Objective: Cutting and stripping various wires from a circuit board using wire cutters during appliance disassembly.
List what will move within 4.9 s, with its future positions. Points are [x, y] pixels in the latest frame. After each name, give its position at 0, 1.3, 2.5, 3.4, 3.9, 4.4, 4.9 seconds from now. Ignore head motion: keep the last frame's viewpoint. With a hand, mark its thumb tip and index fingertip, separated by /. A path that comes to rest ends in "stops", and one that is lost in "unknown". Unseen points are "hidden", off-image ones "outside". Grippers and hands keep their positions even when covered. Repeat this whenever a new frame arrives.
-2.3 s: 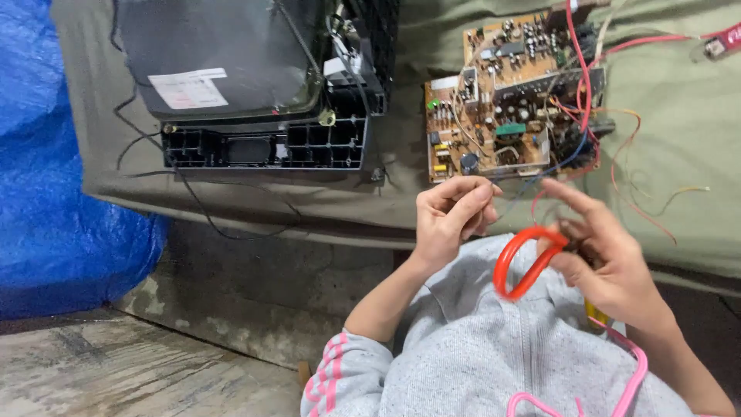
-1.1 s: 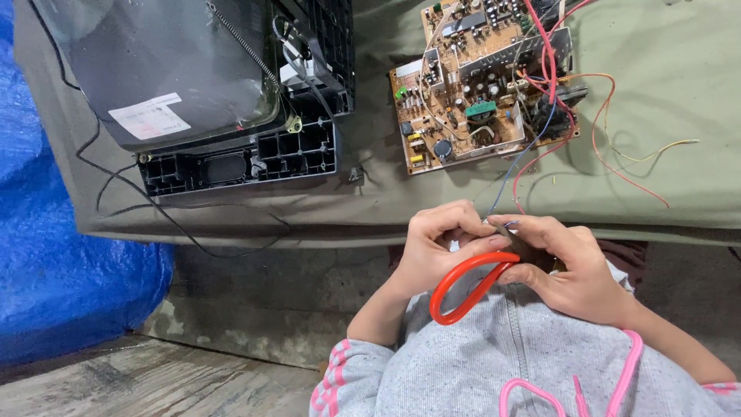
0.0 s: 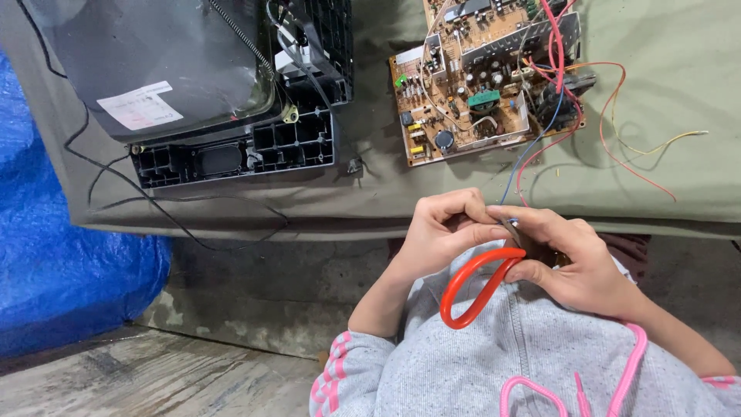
scissors with red and yellow handles: [527, 254] [527, 244] [522, 248] [531, 246] [532, 246] [540, 240] [531, 250]
left hand: [503, 234]/[486, 238] [498, 206]/[494, 215] [505, 233]/[485, 240] [513, 226]/[488, 235] [517, 230]/[487, 237] [511, 219]/[505, 212] [512, 230]/[495, 236]
right hand: [505, 272]/[497, 212] [508, 262]/[500, 195] [509, 267]/[511, 212] [513, 265]/[508, 207] [515, 265]/[507, 205] [520, 247]/[514, 193] [513, 268]/[508, 210]

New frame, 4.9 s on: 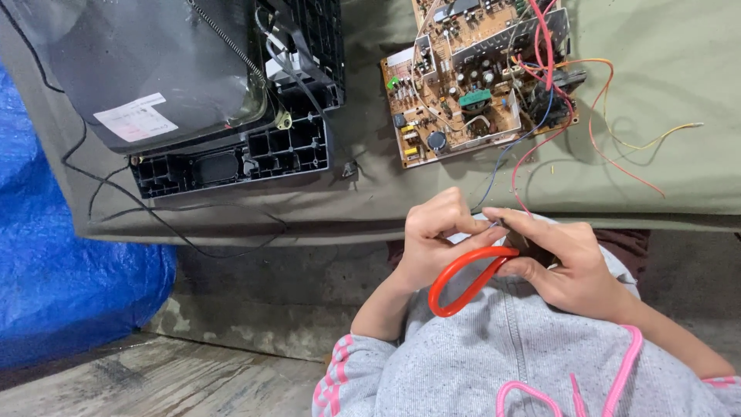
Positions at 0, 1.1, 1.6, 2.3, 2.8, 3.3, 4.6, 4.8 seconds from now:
scissors with red and yellow handles: [521, 251] [533, 250] [528, 251] [567, 251] [564, 261] [564, 255] [567, 245] [565, 244]
thin blue wire: [497, 169] [504, 165] [502, 167] [507, 166] [503, 168] [503, 166] [528, 169] [528, 168]
left hand: [500, 232]/[484, 239] [502, 224]/[497, 219] [505, 229]/[491, 233] [494, 215]/[499, 213] [503, 223]/[497, 223] [509, 224]/[502, 219] [501, 214]/[515, 226] [503, 212]/[514, 217]
right hand: [504, 270]/[498, 212] [513, 271]/[506, 204] [508, 273]/[503, 210] [550, 243]/[508, 210] [543, 255]/[510, 211] [545, 254]/[511, 210] [559, 234]/[508, 211] [562, 234]/[509, 211]

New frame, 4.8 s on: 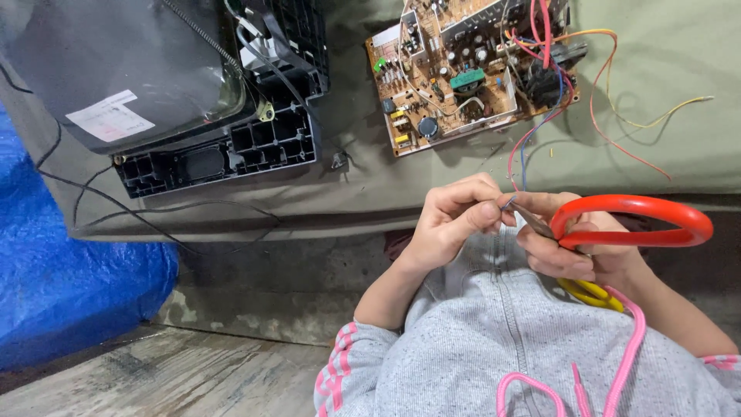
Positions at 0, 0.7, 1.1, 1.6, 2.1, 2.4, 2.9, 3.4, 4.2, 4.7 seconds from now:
scissors with red and yellow handles: [563, 241] [555, 242] [525, 254] [513, 255] [536, 256] [545, 252] [550, 253] [555, 241] stops
thin blue wire: [522, 160] [529, 160] [523, 173] [521, 174] [521, 177] [522, 174] [497, 160] [496, 152] [516, 156] [503, 157]
left hand: [496, 209]/[508, 213] [496, 203]/[492, 173] [482, 222]/[451, 204] [473, 217]/[437, 219] [498, 234]/[479, 200] [492, 212]/[490, 207] [488, 212]/[489, 205] [478, 201]/[493, 194] [493, 196]/[500, 198] [493, 192]/[487, 194]
right hand: [560, 231]/[503, 206] [560, 233]/[505, 195] [536, 272]/[499, 206] [507, 270]/[488, 208] [562, 299]/[494, 208] [534, 249]/[504, 200] [554, 252]/[492, 203] [572, 240]/[506, 189] [545, 231]/[501, 191] [545, 230]/[501, 192]

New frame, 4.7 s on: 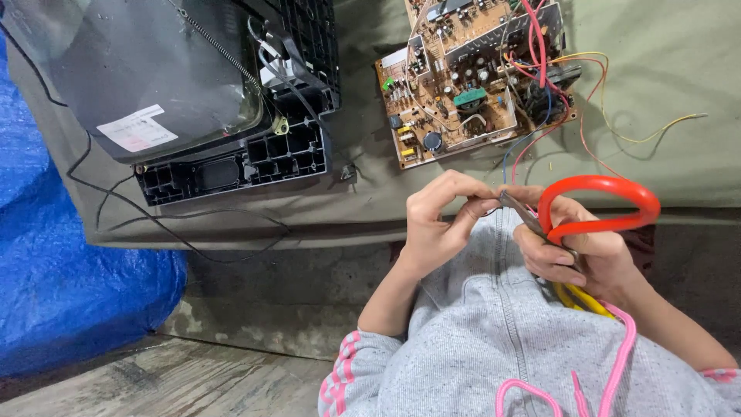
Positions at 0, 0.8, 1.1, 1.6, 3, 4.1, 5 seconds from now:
scissors with red and yellow handles: [552, 237] [566, 232] [566, 237] [554, 258] [561, 258] [522, 243] [537, 252]
thin blue wire: [505, 164] [519, 160] [526, 163] [529, 174] [523, 171] [503, 173] [500, 162]
left hand: [496, 196]/[490, 198] [508, 196]/[503, 200] [509, 204]/[510, 200] [500, 219]/[501, 211] [495, 216]/[501, 192] [510, 217]/[477, 229] [481, 206]/[507, 188]
right hand: [545, 232]/[503, 197] [578, 223]/[517, 195] [574, 228]/[520, 203] [562, 248]/[508, 216] [567, 239]/[514, 214] [509, 256]/[500, 200] [526, 263]/[506, 198]

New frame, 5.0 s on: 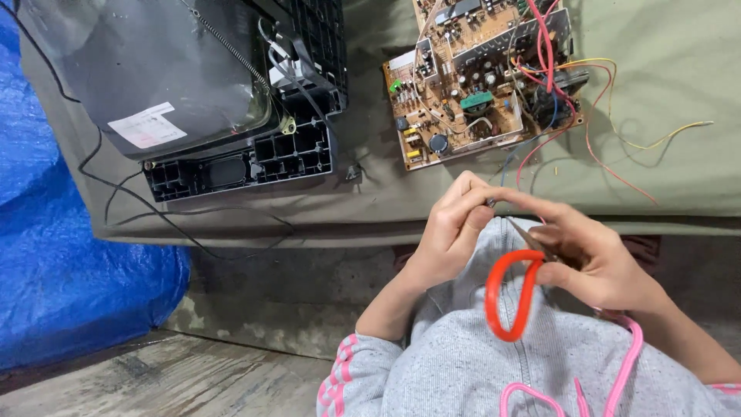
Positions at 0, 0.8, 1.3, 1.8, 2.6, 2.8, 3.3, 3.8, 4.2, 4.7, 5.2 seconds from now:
scissors with red and yellow handles: [541, 255] [541, 247] [544, 254] [551, 244] outside outside [709, 212] [656, 225] [611, 237] [424, 243] [432, 230]
thin blue wire: [506, 164] [503, 158] [502, 158] [502, 155] [517, 148] [508, 149] [478, 163] [470, 169] [456, 169] [432, 189] [422, 190]
left hand: [487, 208]/[512, 190] [443, 234]/[509, 171] [495, 201]/[501, 199] [510, 210]/[517, 200] [442, 210]/[462, 212] [418, 231]/[429, 228] [404, 234]/[397, 239] [402, 242]/[395, 247] [382, 247]/[380, 250] [388, 275]/[376, 273] [373, 276]/[356, 270]
right hand: [530, 266]/[512, 201] [525, 260]/[514, 198] [535, 267]/[516, 194] [572, 258]/[527, 202] outside [739, 198]/outside [655, 194]/[705, 141] unknown

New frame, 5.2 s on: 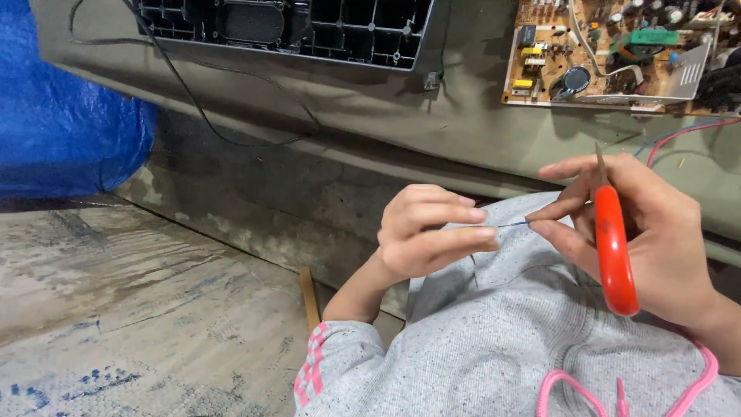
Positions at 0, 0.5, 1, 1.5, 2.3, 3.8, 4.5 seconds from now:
scissors with red and yellow handles: [607, 208] outside outside [711, 202] [700, 214] [726, 206] outside
thin blue wire: [639, 151] outside [687, 121] [727, 147] stops
thin red wire: [674, 134] [674, 134] [682, 140] [637, 161] [650, 157] [643, 177] [668, 171]
left hand: [494, 243]/[486, 232] [516, 223]/[512, 216] [514, 175]/[505, 184] [635, 246]/[642, 227] [617, 240]/[595, 226] [616, 246]/[588, 239] [667, 221]/[672, 213]
right hand: [537, 233]/[563, 193] [633, 219]/[655, 136] [713, 217]/[717, 164] [632, 209]/[655, 166] [619, 217]/[640, 205] [648, 205]/[665, 167] [681, 192]/[696, 159]

